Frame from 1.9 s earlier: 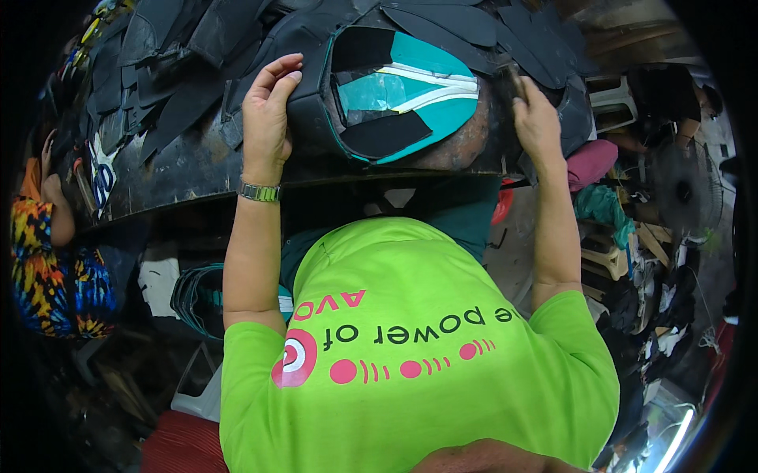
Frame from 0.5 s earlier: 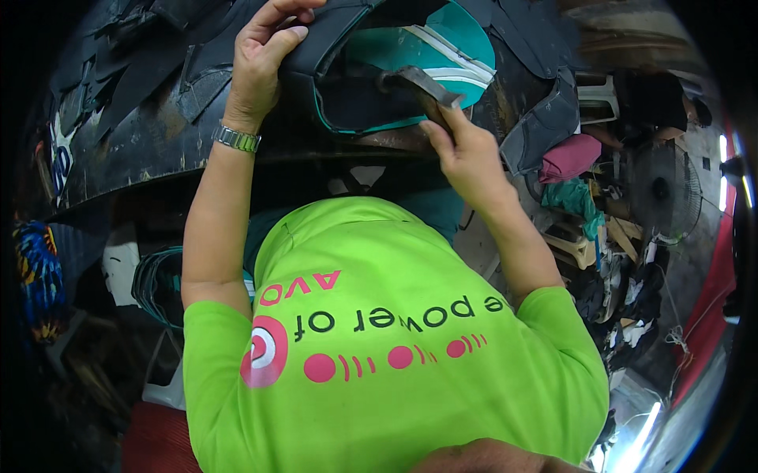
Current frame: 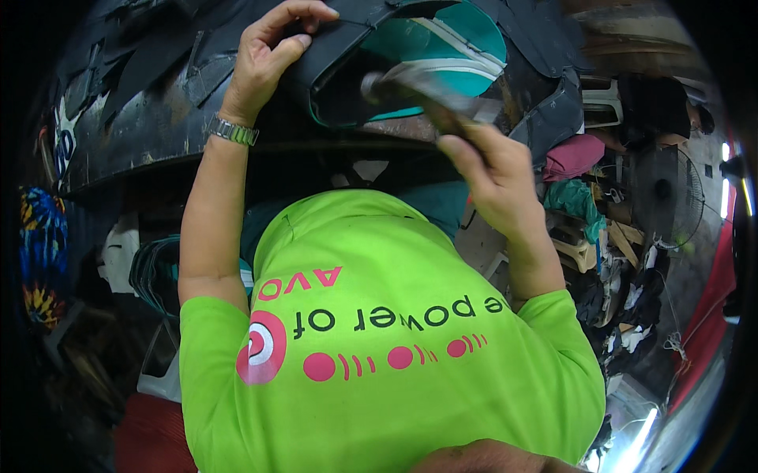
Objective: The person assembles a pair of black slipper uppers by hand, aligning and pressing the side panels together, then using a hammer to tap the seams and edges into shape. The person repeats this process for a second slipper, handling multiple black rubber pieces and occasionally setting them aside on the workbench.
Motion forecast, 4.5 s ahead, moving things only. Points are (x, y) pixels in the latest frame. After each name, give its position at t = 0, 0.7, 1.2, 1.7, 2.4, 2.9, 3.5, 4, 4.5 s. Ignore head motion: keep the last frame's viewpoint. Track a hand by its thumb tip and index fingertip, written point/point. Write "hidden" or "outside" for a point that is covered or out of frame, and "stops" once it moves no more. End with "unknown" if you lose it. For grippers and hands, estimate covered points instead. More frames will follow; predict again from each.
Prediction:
claw hammer with wooden handle: (443, 116) (436, 133) (444, 72) (474, 62) (407, 77) (430, 107) (461, 79) (498, 89) (498, 89)
assembled black slipper upper with teal lining: (397, 61) (397, 54) (392, 46) (399, 72) (367, 110) (365, 117) (361, 115) (360, 80) (415, 91)
left hand: (293, 41)/(318, 19) (302, 34)/(330, 15) (343, 48)/outside (335, 47)/(345, 4) (401, 6)/outside (410, 10)/(393, 4) (417, 7)/(403, 0) outside (374, 67)/(377, 45)
right hand: (437, 146)/(435, 101) (409, 150)/(400, 108) (457, 97)/(458, 61) (446, 103)/(446, 61) (429, 99)/(422, 58) (444, 131)/(447, 89) (475, 101)/(480, 70) (365, 155)/(389, 85) (472, 94)/(448, 76)

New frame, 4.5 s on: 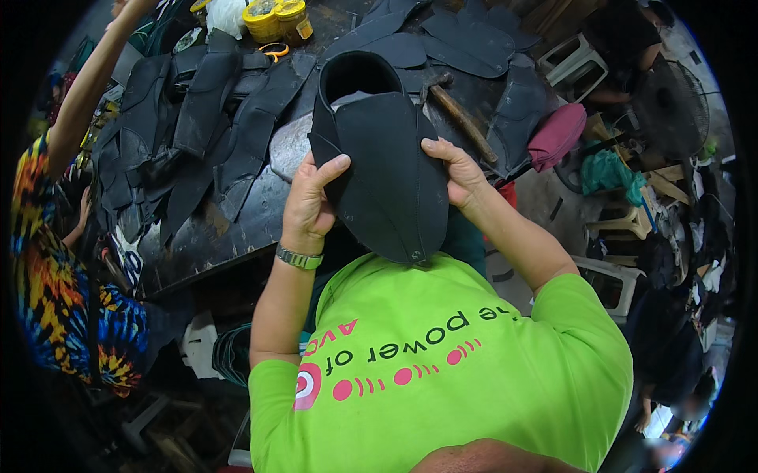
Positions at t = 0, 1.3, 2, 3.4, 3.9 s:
assembled black slipper upper with teal lining: (379, 160) (287, 188) (262, 355) (206, 220) (209, 222)
long black slipper side panel: (258, 124) hidden hidden (260, 113) (301, 39)
left hand: (338, 158)/(338, 136) (237, 244)/(207, 209) (230, 391)/(218, 360) (243, 242)/(210, 239) (239, 228)/(215, 225)
right hand: (422, 139)/(401, 133) (336, 220)/(314, 198) (319, 337)/(305, 323) (280, 81)/(283, 85) (330, 43)/(327, 48)

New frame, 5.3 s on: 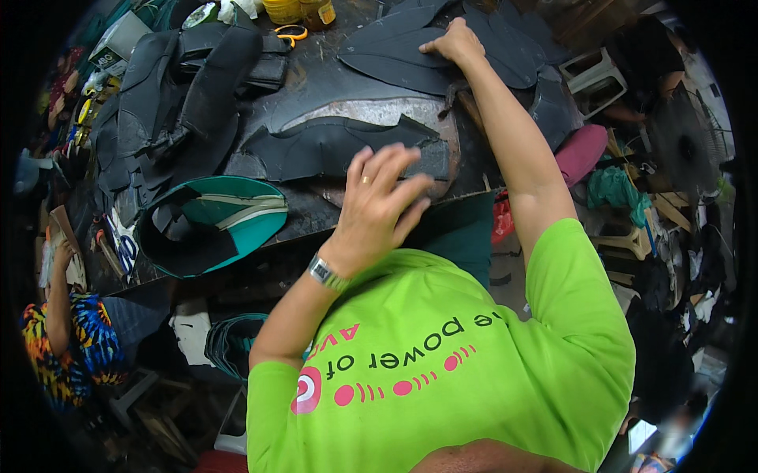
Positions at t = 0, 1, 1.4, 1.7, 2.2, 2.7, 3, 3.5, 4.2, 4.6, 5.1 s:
long black slipper side panel: (338, 147) (337, 127) (338, 135) (336, 135) (337, 137) (334, 136) stops
black slipper toe panel: (400, 54) (493, 206) (450, 223) (444, 212) (447, 209) (450, 207) (447, 203) (447, 204) (452, 203) (458, 204) (449, 200)
left hand: (417, 203)/(423, 180) (389, 188)/(409, 170) (404, 239)/(409, 194) (412, 247)/(400, 196) (398, 215)/(387, 202) (398, 214)/(389, 202) stops
right hand: (422, 44)/(450, 29) (497, 148)/(471, 112) (439, 193)/(428, 167) (437, 187)/(426, 155) (428, 186)/(421, 157) (427, 186)/(423, 157) (424, 184)/(427, 155) (420, 184)/(418, 151) (416, 178)/(420, 152) (419, 178)/(412, 151) (415, 177)/(409, 143)

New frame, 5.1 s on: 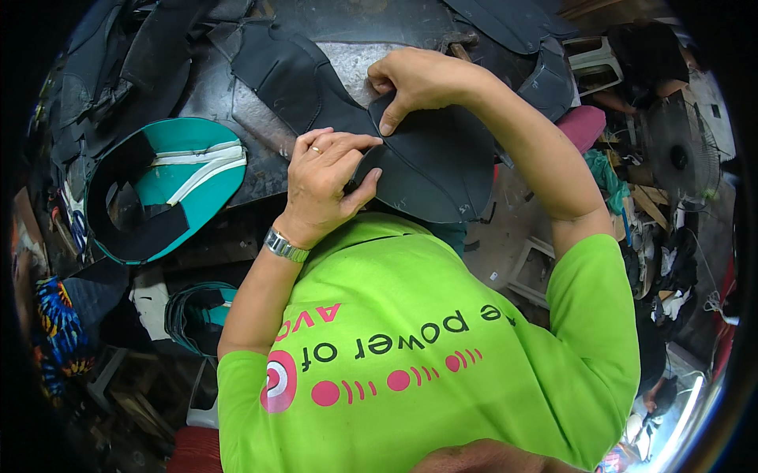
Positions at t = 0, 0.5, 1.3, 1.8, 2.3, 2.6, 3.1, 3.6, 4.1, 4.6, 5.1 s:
long black slipper side panel: (294, 78) (294, 82) (300, 80) (309, 82) (305, 81) (319, 87) (310, 90) (288, 55) (307, 55) (311, 55) (302, 58)
black slipper toe panel: (429, 163) (429, 173) (381, 190) (381, 194) (376, 192) (374, 195) (376, 193) (384, 156) (383, 168) stops
left hand: (372, 173)/(358, 169) (363, 187)/(353, 185) (324, 176)/(299, 176) (311, 176)/(294, 180) (303, 168)/(288, 180) (296, 159)/(290, 168) (299, 158)/(294, 149) (324, 115)/(293, 81) (327, 109)/(296, 71) (329, 105)/(295, 71) (331, 105)/(309, 75)
right hand: (391, 134)/(387, 95) (411, 166)/(379, 144) (359, 174)/(374, 135) (356, 179)/(401, 140) (355, 178)/(393, 145) (354, 186)/(380, 154) (359, 183)/(392, 146) (366, 109)/(362, 75) (371, 104)/(364, 77) (371, 95)/(360, 78) (370, 101)/(364, 88)

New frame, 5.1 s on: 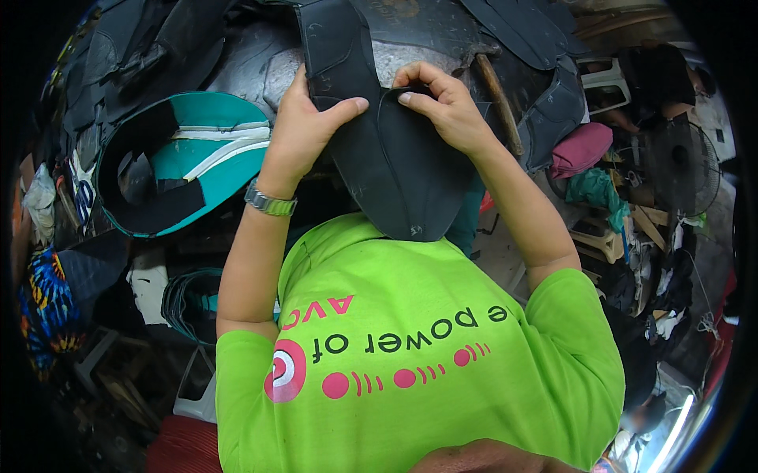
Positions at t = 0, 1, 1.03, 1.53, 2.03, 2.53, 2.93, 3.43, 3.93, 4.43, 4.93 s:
claw hammer with wooden handle: (496, 95) (496, 95) (496, 95) (496, 95) (496, 95) (496, 95) (504, 77) (465, 104) (462, 136) (427, 154) (390, 124)
long black slipper side panel: (339, 50) (359, 49) (357, 48) (355, 55) (363, 57) (347, 57) (350, 55) (346, 58) (345, 65) (344, 64) (332, 54)
left hand: (364, 98)/(342, 67) (393, 105)/(391, 94) (392, 105)/(390, 95) (402, 124)/(389, 94) (403, 129)/(391, 101) (361, 120)/(347, 79) (352, 102)/(336, 72) (347, 104)/(322, 74) (349, 106)/(326, 85) (339, 90)/(316, 62) (316, 83)/(303, 68)
right hand: (399, 99)/(394, 86) (426, 107)/(419, 92) (423, 105)/(417, 91) (410, 110)/(407, 95) (402, 118)/(397, 108) (405, 89)/(414, 35) (500, 84)/(506, 58) (437, 136)/(438, 104) (443, 156)/(441, 117) (421, 171)/(416, 130) (402, 148)/(393, 105)

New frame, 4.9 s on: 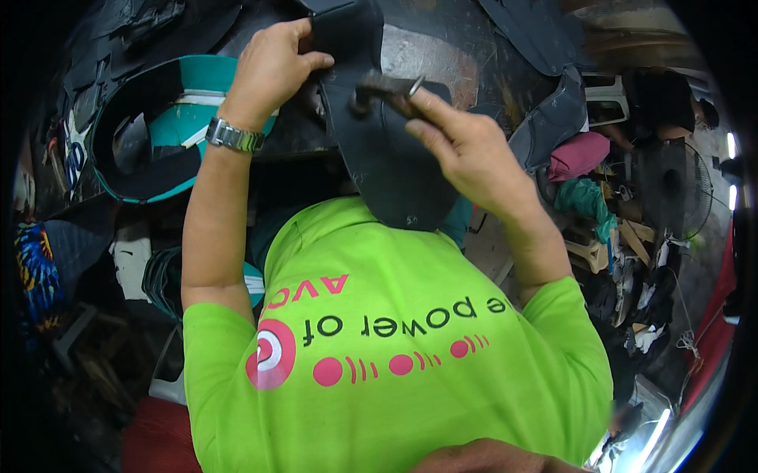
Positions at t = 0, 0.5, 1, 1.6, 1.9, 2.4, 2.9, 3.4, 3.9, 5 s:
claw hammer with wooden handle: (405, 103) (366, 97) (394, 126) (494, 54) (494, 61) stops
long black slipper side panel: (348, 33) (348, 36) (355, 38) (363, 32) (341, 26) (379, 22) (360, 6) (354, 18) (350, 33) (355, 29)
black slipper toe panel: (394, 160) (394, 165) (397, 165) (415, 153) (424, 157) (436, 204) (399, 142) (379, 150) (396, 147) (384, 140)
left hand: (328, 60)/(316, 44) (317, 53)/(310, 41) (319, 47)/(314, 34) (348, 40)/outside (445, 119)/(430, 80) (470, 233)/(419, 191) (384, 23)/(355, 35) (339, 23)/(345, 20) (362, 62)/(364, 52) (368, 66)/(372, 60)
right hand: (410, 131)/(406, 88) (372, 117)/(362, 85) (392, 141)/(383, 106) (483, 63)/(490, 47) (459, 13)/outside outside (402, 61)/(413, 30) (445, 64)/(442, 53) (405, 154)/(400, 122) (402, 135)/(395, 97)

